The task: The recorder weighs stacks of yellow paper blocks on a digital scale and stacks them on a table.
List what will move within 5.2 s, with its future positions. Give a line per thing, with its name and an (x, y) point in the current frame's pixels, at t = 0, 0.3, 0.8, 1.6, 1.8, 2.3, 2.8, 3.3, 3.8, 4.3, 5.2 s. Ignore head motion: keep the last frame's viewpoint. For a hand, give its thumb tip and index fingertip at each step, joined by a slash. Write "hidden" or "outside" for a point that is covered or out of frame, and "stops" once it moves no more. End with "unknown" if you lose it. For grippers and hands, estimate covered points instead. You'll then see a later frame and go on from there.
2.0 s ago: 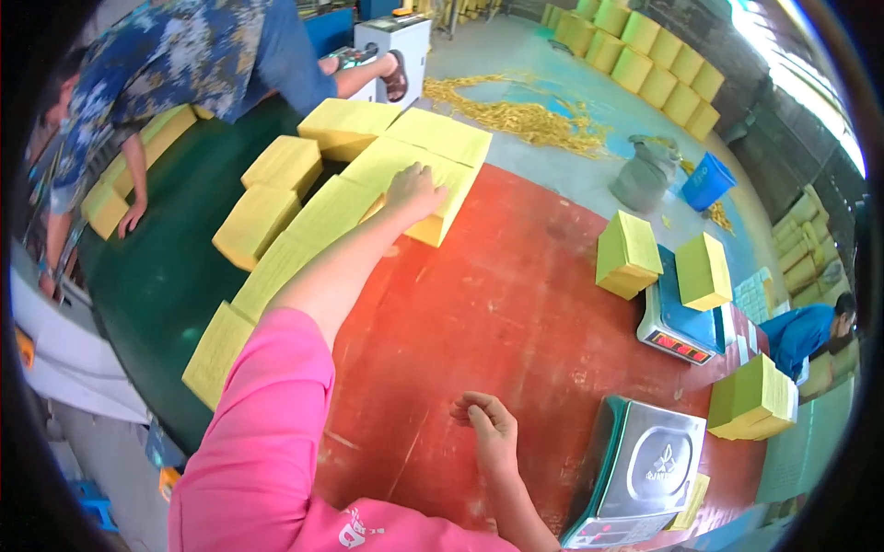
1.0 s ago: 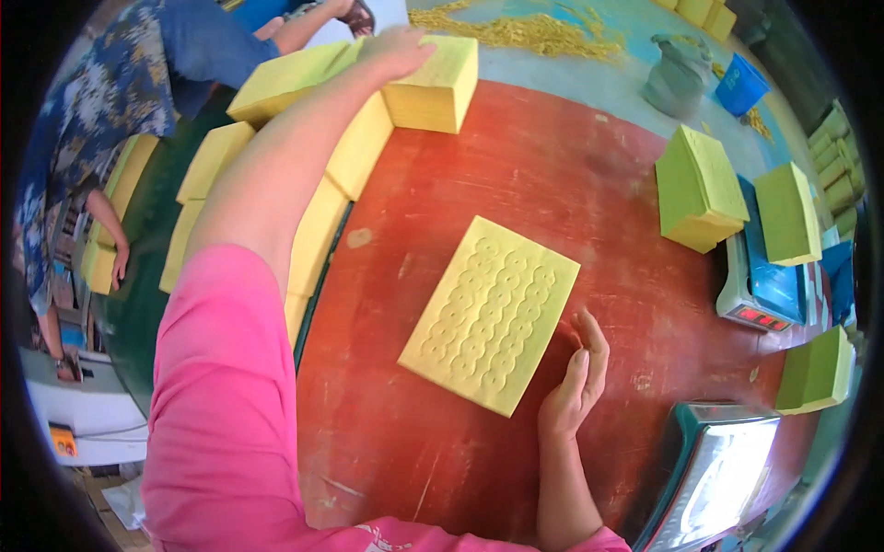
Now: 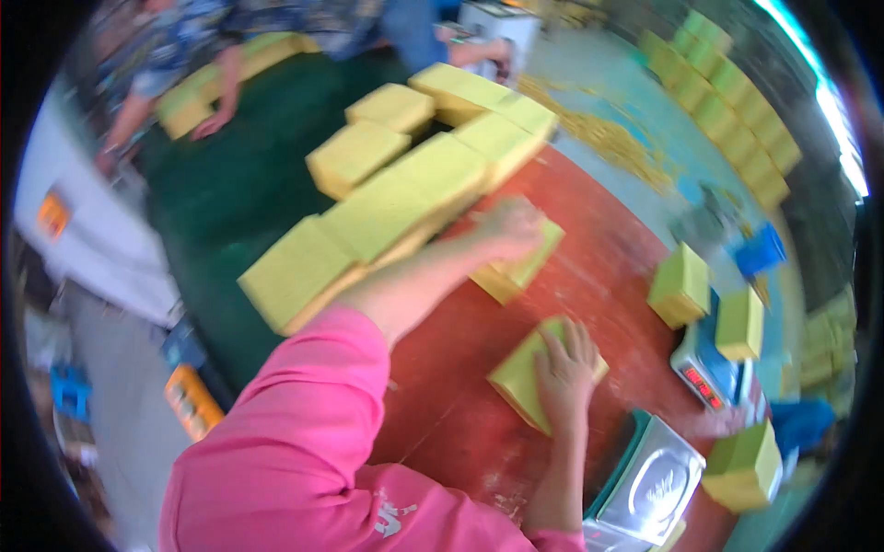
yellow paper block: (544, 375) (547, 419) (559, 451) (559, 451) (559, 451) (559, 451) (552, 431) (485, 499) (443, 507) (473, 551) (723, 503)
yellow paper block: (518, 259) (467, 389) (445, 474) (464, 507) (611, 520) (668, 473) (672, 505) (659, 509) stops
left hand: (533, 238)/(532, 228) (495, 379)/(502, 345) (468, 477)/(478, 446) (452, 513)/(465, 487) (593, 545)/(609, 517) (638, 490)/(653, 485) (569, 444)/(568, 390) (455, 509)/(487, 478) (404, 509)/(417, 477) outside/(441, 546) (745, 489)/(731, 465)
right hand: (542, 354)/(549, 334) (554, 404)/(560, 380) (479, 533)/(473, 528) outside outside (675, 524)/(703, 504) (655, 550)/(683, 534) (520, 488)/(521, 461) (469, 518)/(483, 497) outside/(546, 541) (732, 486)/(721, 479)

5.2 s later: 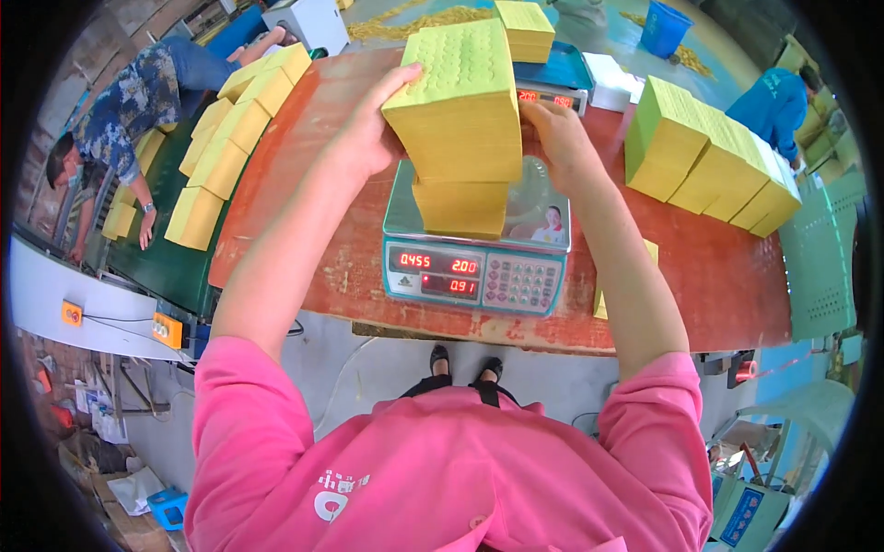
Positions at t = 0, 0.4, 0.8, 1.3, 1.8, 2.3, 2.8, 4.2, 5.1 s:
yellow paper block: (456, 103) (456, 105) (463, 105) (460, 103) (473, 110) (467, 143) (467, 143) (447, 141) (753, 246)
yellow paper block: (461, 206) (461, 206) (461, 206) (461, 206) (467, 201) (464, 206) (464, 206) (459, 231) (736, 297)
left hand: (420, 65)/(436, 79) (422, 70)/(441, 86) (429, 71)/(440, 88) (393, 76)/(425, 96) (425, 109)/(448, 119) (291, 281)/(324, 272) (315, 279)/(349, 270) (413, 93)/(426, 111) (757, 231)/(746, 239)
right hand: (521, 101)/(503, 109) (520, 122)/(503, 122) (520, 122)/(503, 121) (527, 115)/(514, 115) (532, 134)/(513, 135) (609, 309)/(577, 296) (588, 309)/(566, 299) (505, 274)/(490, 268) (746, 305)/(734, 302)

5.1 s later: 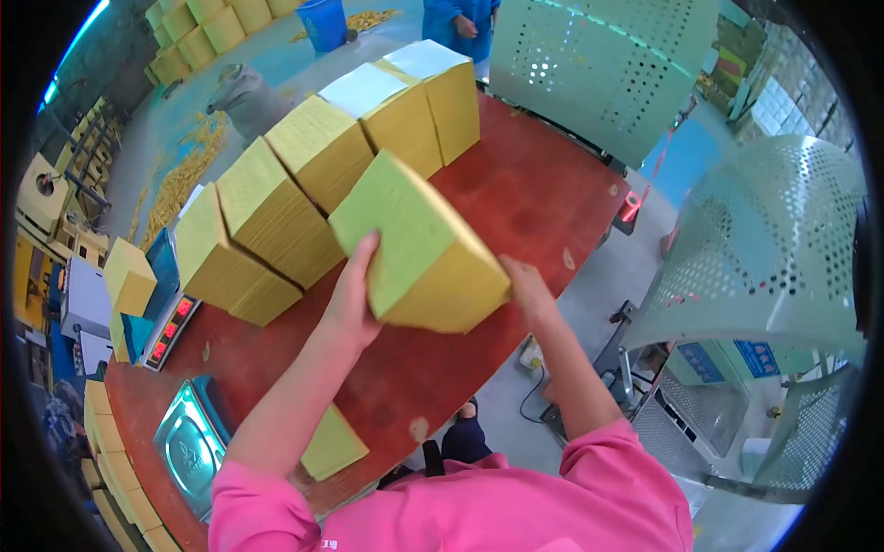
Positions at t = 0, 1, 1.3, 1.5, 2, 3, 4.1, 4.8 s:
yellow paper block: (403, 235) (552, 76) (541, 77) stops
yellow paper block: (459, 293) (556, 131) (538, 120) stops
yellow paper block: (163, 536) (163, 536) (163, 536) (163, 536) (163, 536) (182, 542) outside (177, 462)
left hand: (372, 233)/(395, 232) (539, 64)/(521, 81) (555, 176)/(544, 166) (461, 285)/(464, 265) outside/(232, 551) (161, 542)/(169, 541) (186, 547)/(188, 533) (201, 503)/(206, 486)
right hand: (501, 258)/(487, 266) (547, 147)/(583, 130) (542, 136)/(559, 121) (574, 177)/(582, 167) (243, 478)/(221, 466) (216, 549)/(212, 550) outside (181, 487)/(163, 468)

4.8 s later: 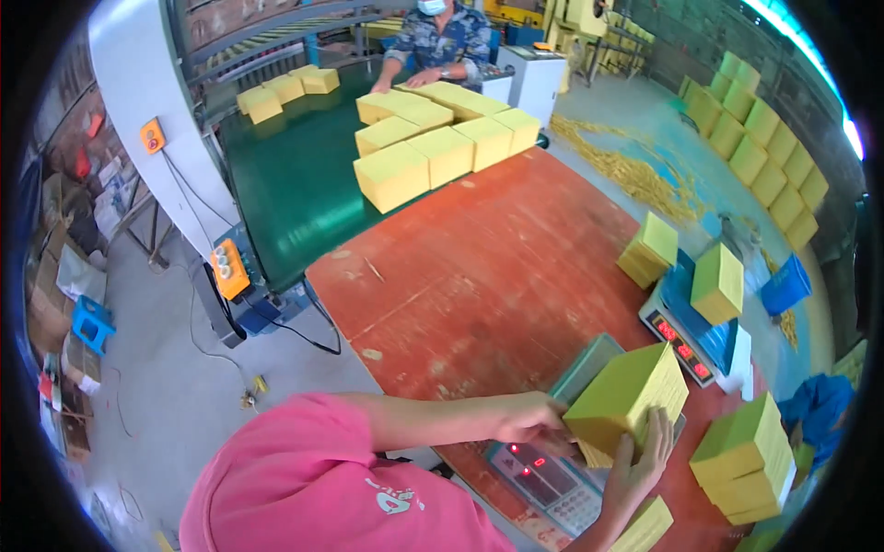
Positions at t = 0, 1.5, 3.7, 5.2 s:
yellow paper block: (626, 403) (603, 414) stops
yellow paper block: (392, 177) (419, 380) (665, 370) (672, 382)
left hand: (571, 426)/(583, 425) (457, 352)/(497, 316) (676, 343)/(653, 343) (499, 386)/(521, 384)
right hand: (637, 442)/(656, 418) (442, 387)/(464, 380) (679, 404)/(666, 390) (588, 482)/(582, 467)

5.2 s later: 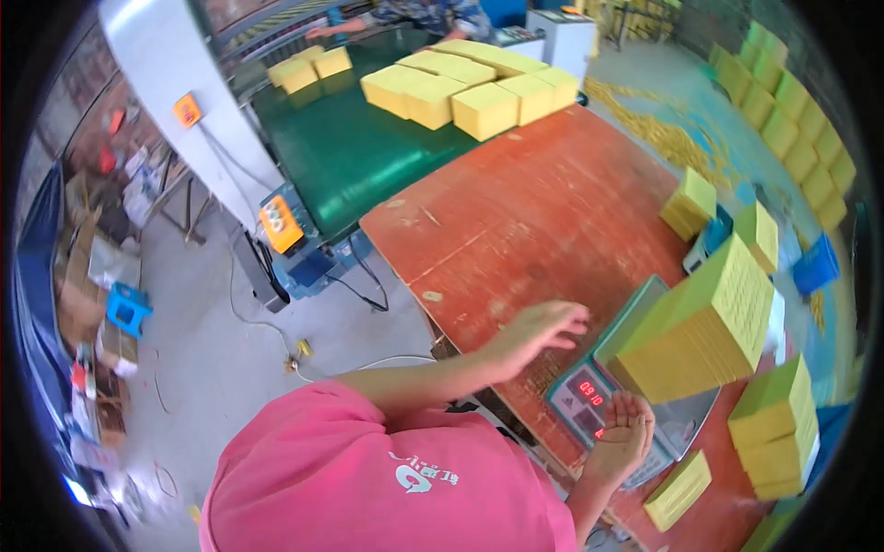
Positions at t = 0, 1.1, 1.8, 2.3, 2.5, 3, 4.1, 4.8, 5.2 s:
left hand: (565, 309)/(583, 312) (273, 248)/(277, 230) (272, 243)/(272, 228) (272, 245)/(270, 230) (275, 244)/(273, 230) (276, 245)/(273, 229) (273, 246)/(269, 223) (410, 224)/(416, 206) (562, 302)/(573, 289)
right hand: (644, 416)/(638, 400) (546, 356)/(536, 347) (515, 359)/(503, 351) (483, 372)/(473, 366) (481, 376)/(474, 370) (489, 370)/(481, 364) (486, 368)/(479, 362) (480, 365)/(475, 359) (518, 419)/(515, 409)

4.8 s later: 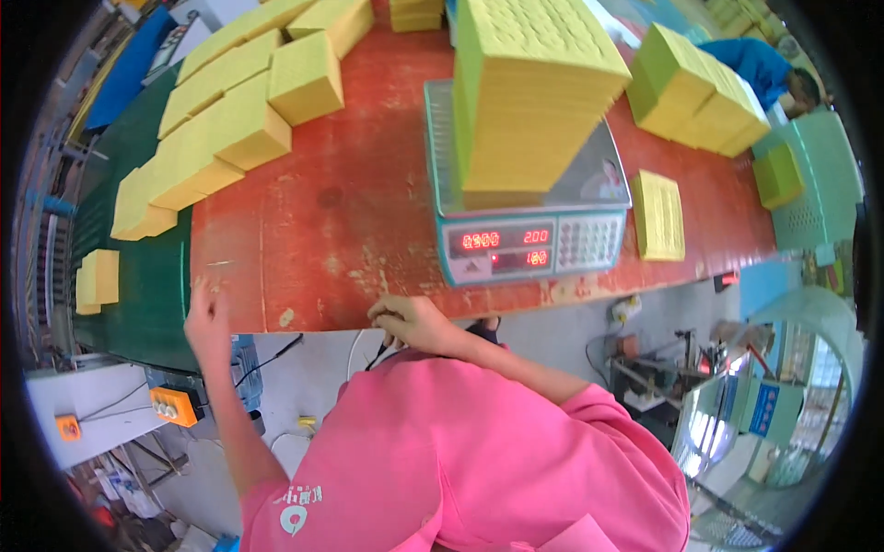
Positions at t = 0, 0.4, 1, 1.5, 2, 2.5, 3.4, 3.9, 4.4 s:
yellow paper block: (514, 152) (514, 152) (494, 157) (544, 210) (588, 217) (717, 208) (769, 194) (782, 181) hidden
yellow paper block: (539, 62) (539, 62) (485, 54) (544, 121) (600, 120) (730, 150) (778, 165) (791, 167) hidden
left hand: (217, 293)/(204, 275) (370, 206)/(369, 185) (378, 97)/(387, 85) (451, 178)/(451, 164) (511, 50)/(525, 68) (686, 104)/(673, 111) (780, 163)/(763, 155) (794, 191)/(785, 179) (572, 303)/(562, 282)
right hand: (381, 321)/(374, 319) (459, 323)/(447, 317) (587, 172)/(572, 160) (588, 196)/(575, 171) (572, 234)/(554, 224) (700, 225)/(682, 210) (749, 205)/(754, 203) (752, 211)/(751, 206) (659, 241)/(652, 241)

